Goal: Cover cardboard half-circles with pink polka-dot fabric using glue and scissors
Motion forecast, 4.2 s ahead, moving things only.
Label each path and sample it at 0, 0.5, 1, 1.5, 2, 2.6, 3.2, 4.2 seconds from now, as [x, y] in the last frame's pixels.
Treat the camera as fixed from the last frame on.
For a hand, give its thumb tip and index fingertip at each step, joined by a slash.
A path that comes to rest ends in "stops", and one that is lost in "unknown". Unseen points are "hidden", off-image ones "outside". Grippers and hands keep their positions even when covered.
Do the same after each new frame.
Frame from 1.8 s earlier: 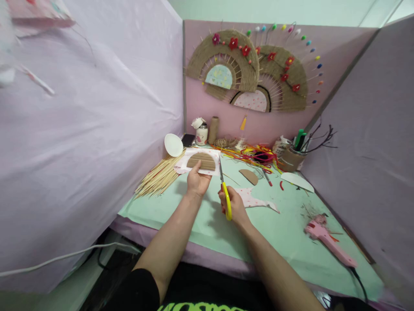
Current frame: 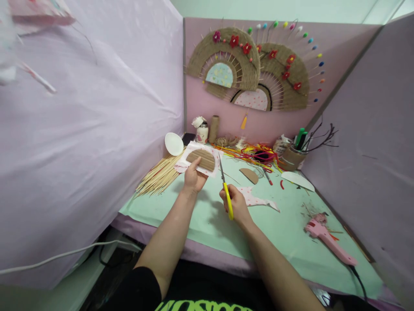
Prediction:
left hand: [202, 157]/[202, 149] [195, 154]/[197, 148] [195, 156]/[195, 151] [198, 158]/[198, 152] [197, 158]/[198, 152] [197, 158]/[197, 153] [199, 160]/[199, 155] [197, 161]/[199, 158]

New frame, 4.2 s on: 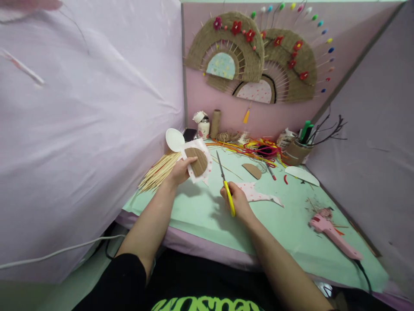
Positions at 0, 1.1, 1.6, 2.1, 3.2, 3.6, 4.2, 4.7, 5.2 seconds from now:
yellow-handled scissors: [225, 182] [223, 185] [233, 180] [241, 177] [229, 181] [224, 184] stops
cardboard half-circle backed with pink polka-dot fabric: [197, 162] [199, 171] [204, 171] [215, 180] [198, 166] [202, 167] [199, 167] stops
left hand: [198, 157]/[201, 154] [200, 163]/[205, 165] [205, 163]/[212, 163] [217, 174]/[220, 173] [202, 164]/[201, 157] [206, 166]/[205, 158] [204, 165]/[203, 157] stops
right hand: [220, 189]/[224, 194] [219, 192]/[223, 194] [225, 181]/[227, 187] [228, 178]/[229, 184] [221, 185]/[226, 189] [218, 189]/[225, 193] [217, 190]/[229, 196] stops

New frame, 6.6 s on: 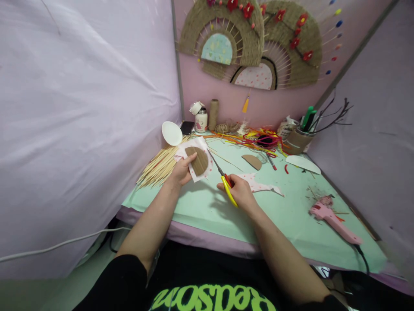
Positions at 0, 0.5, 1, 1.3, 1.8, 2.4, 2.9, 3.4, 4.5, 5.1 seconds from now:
cardboard half-circle backed with pink polka-dot fabric: [198, 161] [201, 162] [200, 163] [199, 163] [199, 165] [198, 165] [199, 167] [198, 170] [194, 172] [194, 173]
left hand: [198, 153]/[200, 150] [201, 156]/[203, 153] [201, 156]/[203, 153] [200, 156]/[202, 153] [201, 159]/[202, 157] [200, 158]/[202, 157] [200, 158]/[204, 158] [199, 162]/[203, 161] [198, 165]/[199, 165] [197, 165]/[199, 166]

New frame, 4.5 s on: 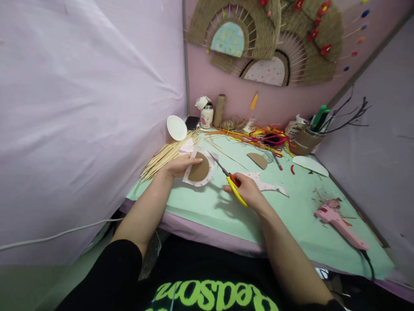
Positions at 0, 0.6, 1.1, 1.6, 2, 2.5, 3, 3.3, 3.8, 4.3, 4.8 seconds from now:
cardboard half-circle backed with pink polka-dot fabric: [199, 168] [199, 168] [198, 169] [199, 171] [198, 171] [198, 171] [198, 172] [197, 172] [198, 176] [197, 175] [197, 179]
left hand: [204, 160]/[204, 161] [203, 161]/[204, 162] [202, 161]/[203, 161] [203, 164]/[204, 165] [202, 163]/[204, 165] [203, 164]/[204, 165] [202, 163]/[204, 165] [202, 163]/[204, 165] [204, 168]/[206, 170] [203, 161]/[204, 166] [205, 165]/[206, 171]

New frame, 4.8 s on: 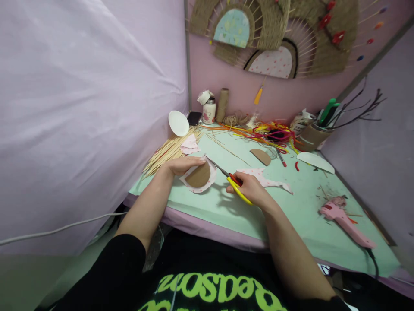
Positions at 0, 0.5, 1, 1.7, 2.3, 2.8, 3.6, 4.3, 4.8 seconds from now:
yellow-handled scissors: [229, 177] [230, 178] [229, 178] [232, 174] [237, 167] stops
cardboard half-circle backed with pink polka-dot fabric: [199, 175] [199, 175] [199, 176] [203, 169] [209, 143] stops
left hand: [207, 161]/[208, 167] [208, 162]/[207, 168] [207, 163]/[209, 167] [206, 163]/[209, 164] [201, 138]/[206, 133] [205, 143]/[203, 134] [204, 142]/[208, 135] [207, 145]/[211, 135] [207, 144]/[210, 134]
right hand: [225, 187]/[237, 186] [226, 186]/[241, 187] [227, 189]/[239, 186] [226, 180]/[242, 184] [231, 172]/[239, 180] [231, 171]/[239, 178] [230, 172]/[234, 180] stops

